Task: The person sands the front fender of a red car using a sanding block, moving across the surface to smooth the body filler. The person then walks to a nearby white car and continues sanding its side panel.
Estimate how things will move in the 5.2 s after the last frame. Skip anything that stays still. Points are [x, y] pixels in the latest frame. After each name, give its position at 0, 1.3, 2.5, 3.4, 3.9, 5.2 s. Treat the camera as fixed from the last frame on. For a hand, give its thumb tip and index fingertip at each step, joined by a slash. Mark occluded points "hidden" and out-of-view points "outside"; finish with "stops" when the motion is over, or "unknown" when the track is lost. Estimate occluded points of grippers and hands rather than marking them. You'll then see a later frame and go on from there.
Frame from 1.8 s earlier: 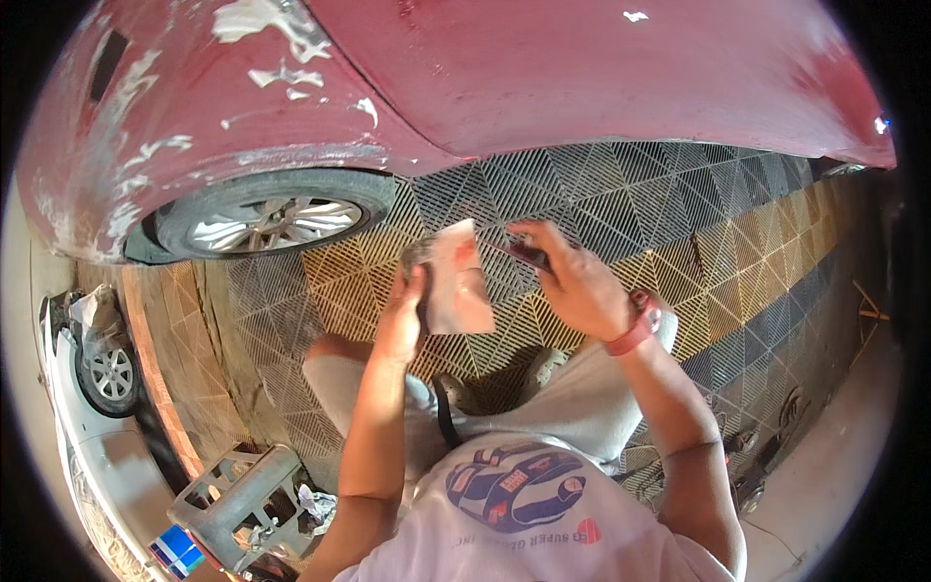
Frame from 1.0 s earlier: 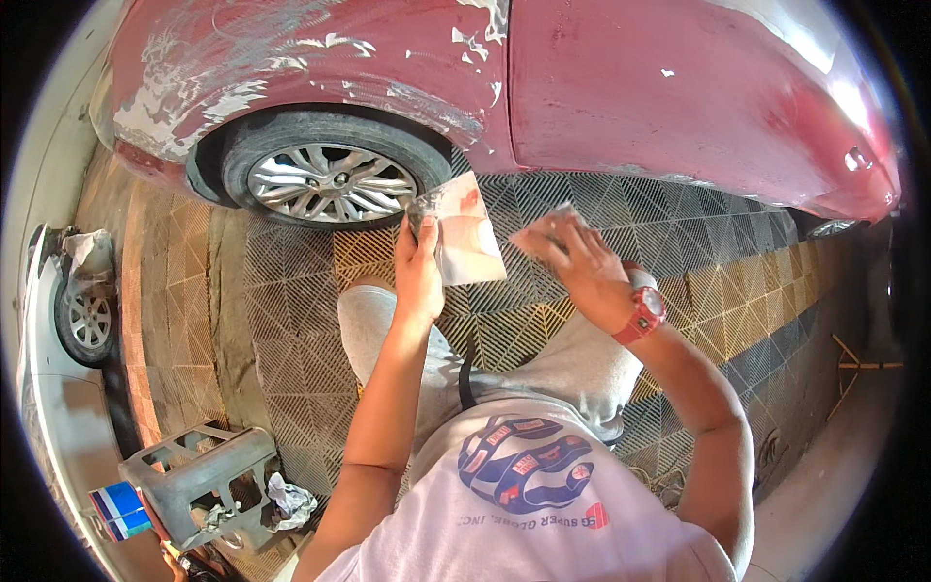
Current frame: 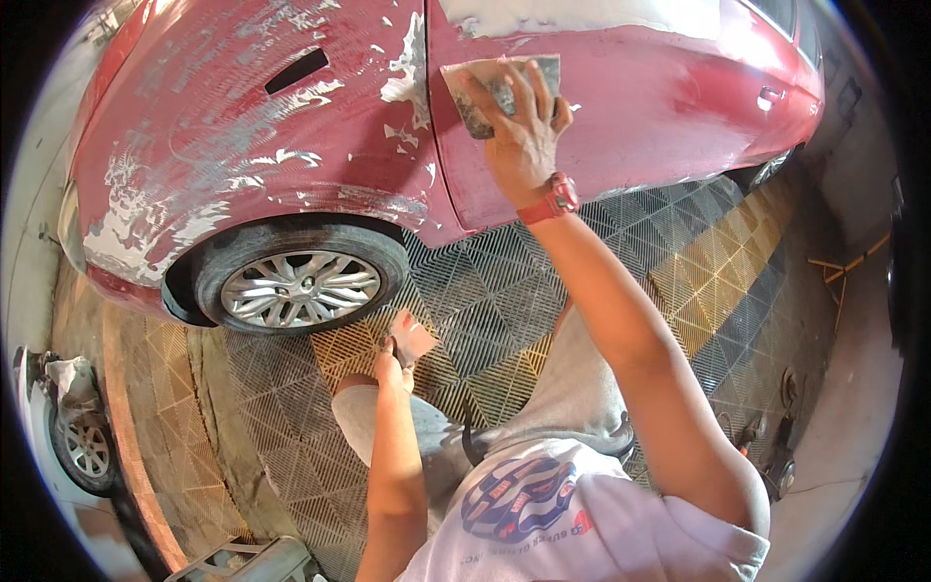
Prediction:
metal putty spreader with red smear: [409, 338] [412, 334] [414, 338] [415, 335] [414, 336] [431, 335]
wide metal putty spreader: [502, 95] [503, 83] [508, 90] [511, 106] [494, 101] [471, 327]
left hand: [385, 336]/[392, 331] [389, 331]/[394, 329] [389, 334]/[394, 331] [390, 331]/[395, 328] [391, 333]/[393, 329] [416, 336]/[415, 322]
right hand: [505, 125]/[462, 83] [516, 117]/[468, 70] [516, 122]/[471, 73] [526, 137]/[475, 92] [503, 132]/[451, 92] [477, 351]/[448, 348]

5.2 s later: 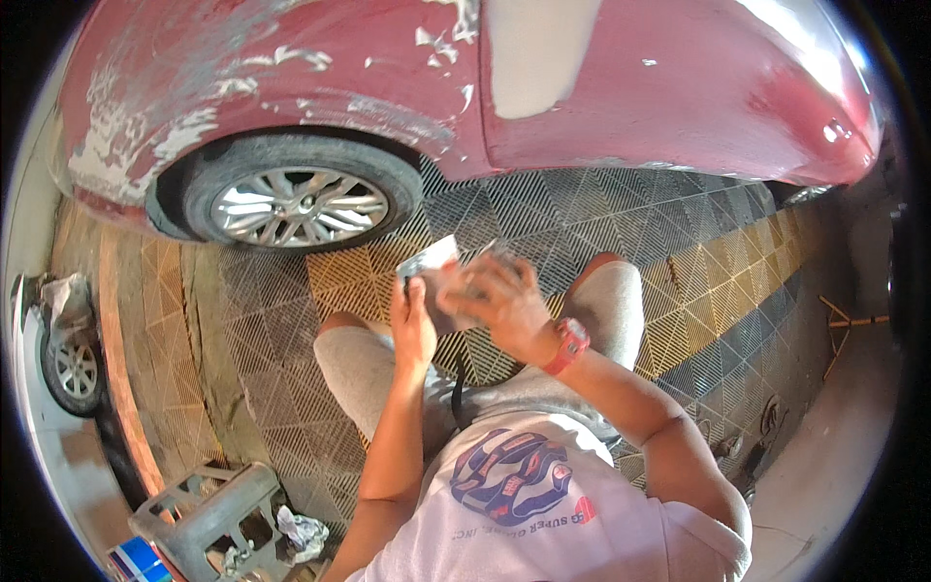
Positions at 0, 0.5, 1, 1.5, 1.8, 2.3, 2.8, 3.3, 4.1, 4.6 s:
metal putty spreader with red smear: [433, 279] [441, 276] [391, 252] [421, 273] stops
wide metal putty spreader: [480, 279] [499, 278] [508, 281] [564, 22] [567, 74] [573, 41] [578, 16] [551, 51] [569, 98] [563, 15]
left hand: [416, 279]/[418, 261] [412, 264]/[420, 253] [359, 249]/[361, 235] [398, 264]/[404, 257] stops
right hand: [482, 307]/[451, 299] [506, 307]/[471, 285] [518, 310]/[479, 280] [560, 62]/outside [562, 105]/[526, 49] [573, 80]/[526, 19] [581, 60]/outside [551, 88]/[504, 36] [560, 130]/[533, 76] [567, 56]/outside

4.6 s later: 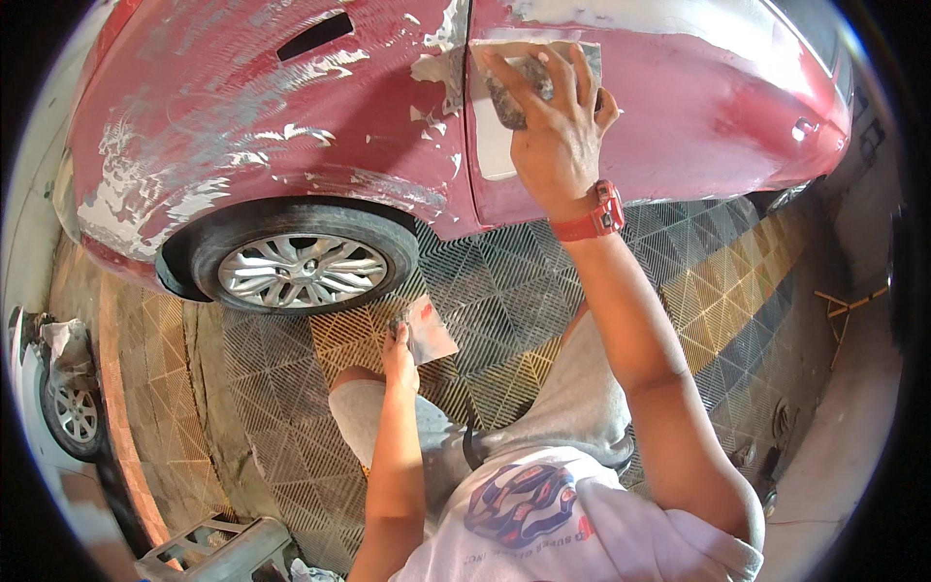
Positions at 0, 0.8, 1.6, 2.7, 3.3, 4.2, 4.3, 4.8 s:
wide metal putty spreader: [537, 83] [518, 185] [449, 334] [558, 124] [545, 97] [528, 124] [526, 144] [519, 194]
right hand: [543, 120]/[485, 65] [513, 207]/[477, 182] [467, 352]/[435, 327] [556, 161]/[523, 97] [555, 128]/[501, 83] [529, 150]/[481, 113] [527, 166]/[482, 133] [514, 210]/[479, 192]

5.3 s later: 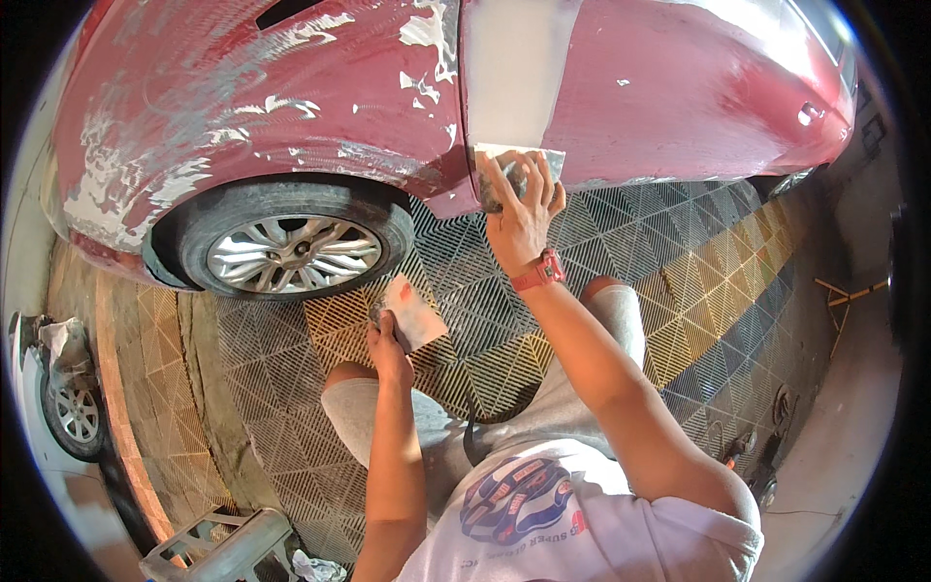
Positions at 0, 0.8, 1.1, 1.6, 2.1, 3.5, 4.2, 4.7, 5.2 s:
wide metal putty spreader: [518, 178] [508, 169] [507, 171] [480, 172] [513, 189] [452, 330] [511, 294] [549, 51] [556, 48]
right hand: [507, 208]/[484, 159] [494, 196]/[468, 153] [489, 199]/[470, 152] [457, 195]/[460, 144] [503, 219]/[485, 169] [469, 353]/[443, 323] [513, 308]/[497, 272] [544, 90]/[502, 23] [554, 88]/[512, 20]

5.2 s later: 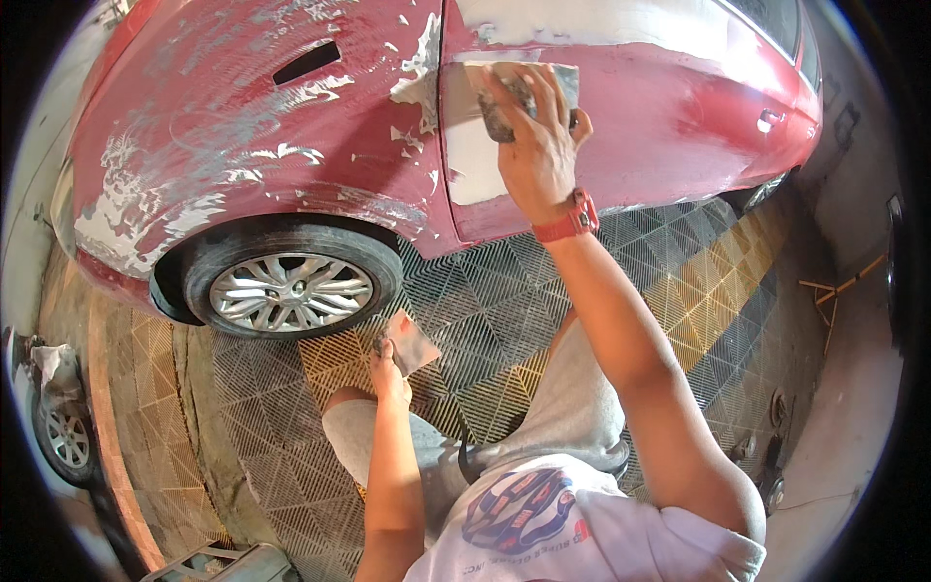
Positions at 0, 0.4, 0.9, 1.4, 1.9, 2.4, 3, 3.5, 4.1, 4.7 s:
wide metal putty spreader: [522, 99] [514, 95] [504, 117] [499, 180] [505, 221] [526, 89] [507, 117] [500, 166] [500, 207] [528, 191]
right hand: [523, 134]/[484, 78] [517, 132]/[477, 74] [506, 151]/[462, 104] [498, 207]/[463, 177] [501, 244]/[478, 218] [524, 127]/[479, 71] [507, 148]/[459, 106] [498, 195]/[458, 163] [494, 224]/[462, 207] [515, 218]/[484, 185]

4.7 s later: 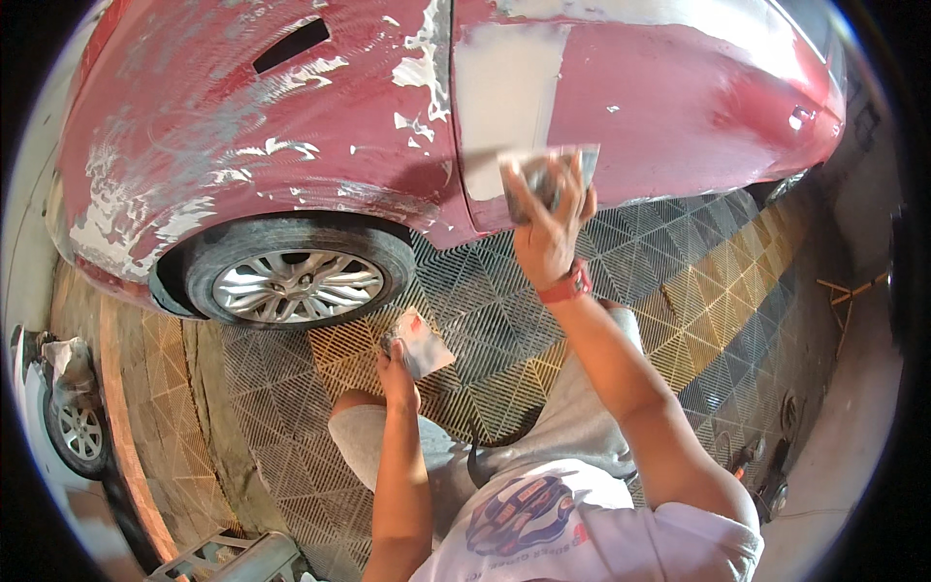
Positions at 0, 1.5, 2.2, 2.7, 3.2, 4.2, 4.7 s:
metal putty spreader with red smear: [420, 345] [420, 341] [419, 348] [426, 338] [475, 328] [457, 305] [315, 378]
wide metal putty spreader: [548, 182] [513, 176] [516, 214] [486, 332] [541, 294] [522, 335] [569, 253]
left hand: [396, 341]/[397, 334] [393, 337]/[396, 332] [393, 342]/[395, 337] [397, 337]/[389, 331] [459, 321]/[449, 308] [449, 302]/[422, 288] [304, 375]/[304, 361]
right hand: [534, 211]/[500, 175] [513, 203]/[470, 175] [511, 235]/[479, 217] [499, 358]/[474, 321] [555, 321]/[521, 298] [531, 364]/[503, 349] [579, 257]/[572, 241]

